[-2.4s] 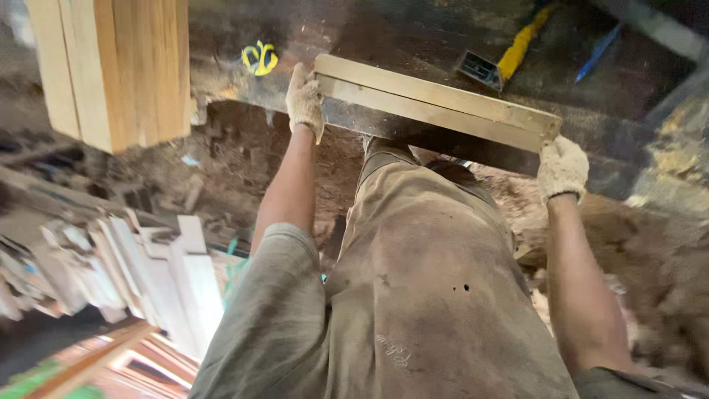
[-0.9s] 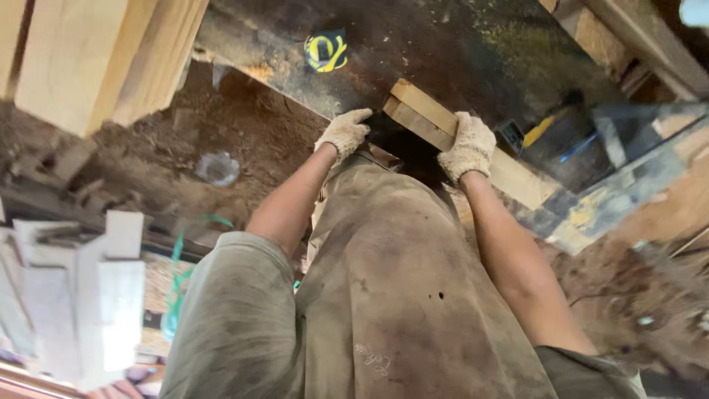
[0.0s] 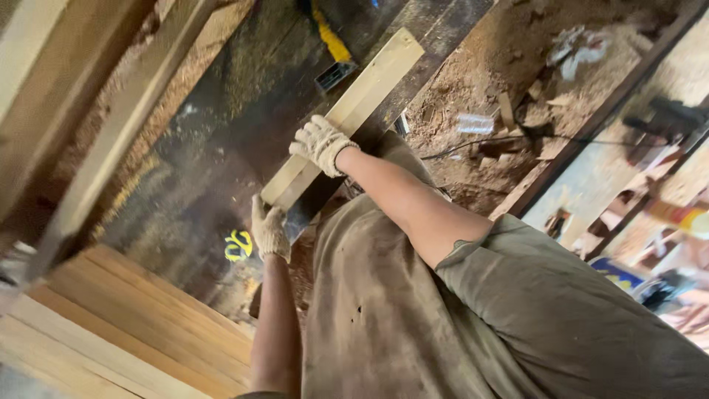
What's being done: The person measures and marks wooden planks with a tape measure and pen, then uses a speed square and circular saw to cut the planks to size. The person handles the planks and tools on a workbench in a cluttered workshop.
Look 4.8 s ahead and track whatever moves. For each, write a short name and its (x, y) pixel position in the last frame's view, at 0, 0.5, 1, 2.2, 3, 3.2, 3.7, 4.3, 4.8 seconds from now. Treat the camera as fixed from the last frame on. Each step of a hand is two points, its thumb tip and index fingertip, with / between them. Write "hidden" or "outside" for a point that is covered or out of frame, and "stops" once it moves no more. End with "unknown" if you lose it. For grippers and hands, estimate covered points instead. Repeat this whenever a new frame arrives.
wide pale wooden plank: (341, 109) (346, 109) (359, 113) (188, 306) (193, 280) (183, 288) outside outside (435, 6)
pale wooden plank: (352, 122) (353, 123) (352, 139) (263, 215) (262, 204) (249, 202) stops
left hand: (277, 211)/(259, 195) (276, 216)/(265, 203) (328, 196)/(308, 177) (301, 212)/(287, 201) (321, 246)/(318, 241) (309, 246)/(306, 240) (292, 260)/(289, 254) (267, 209)/(260, 197) (262, 226)/(252, 215)
right hand: (309, 157)/(293, 148) (308, 158)/(292, 143) (382, 20)/(382, 38) (277, 167)/(254, 146) (279, 162)/(251, 141) (272, 168)/(252, 148) (206, 127)/(188, 97) outside outside

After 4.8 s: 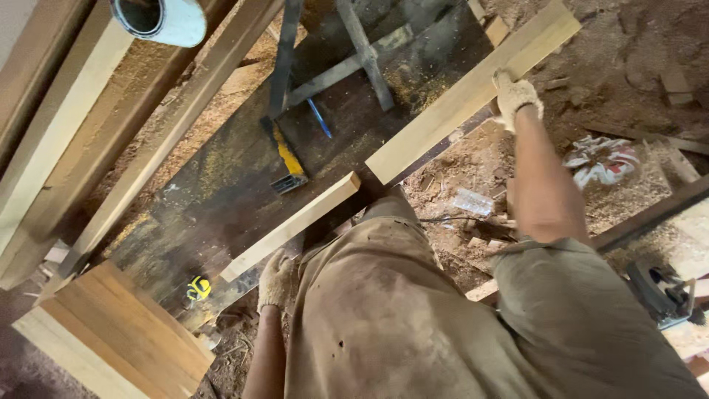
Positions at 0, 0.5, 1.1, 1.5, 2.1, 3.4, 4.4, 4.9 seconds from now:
wide pale wooden plank: (474, 92) (428, 163) stops
dark triangular square guide: (332, 58) (332, 62) (416, 144) (458, 186) (455, 160) (444, 149) (454, 155) (483, 135)
red and grey circular saw: (661, 293) (661, 293) (661, 293) (661, 293) (661, 293) (661, 293) (661, 293) (678, 242)
left hand: (290, 262)/(282, 251) (299, 266)/(292, 255) (312, 256)/(309, 244) (339, 232)/(335, 220) (418, 226)/(388, 186) (428, 213)/(388, 173) (434, 200)/(405, 162) (457, 179)/(433, 135)
right hand: (503, 68)/(505, 83) (364, 97)/(385, 83) (441, 160)/(449, 155) (483, 206)/(503, 204) (455, 185)/(464, 185) (451, 183)/(462, 172) (570, 301)/(572, 314) (613, 293)/(614, 292)

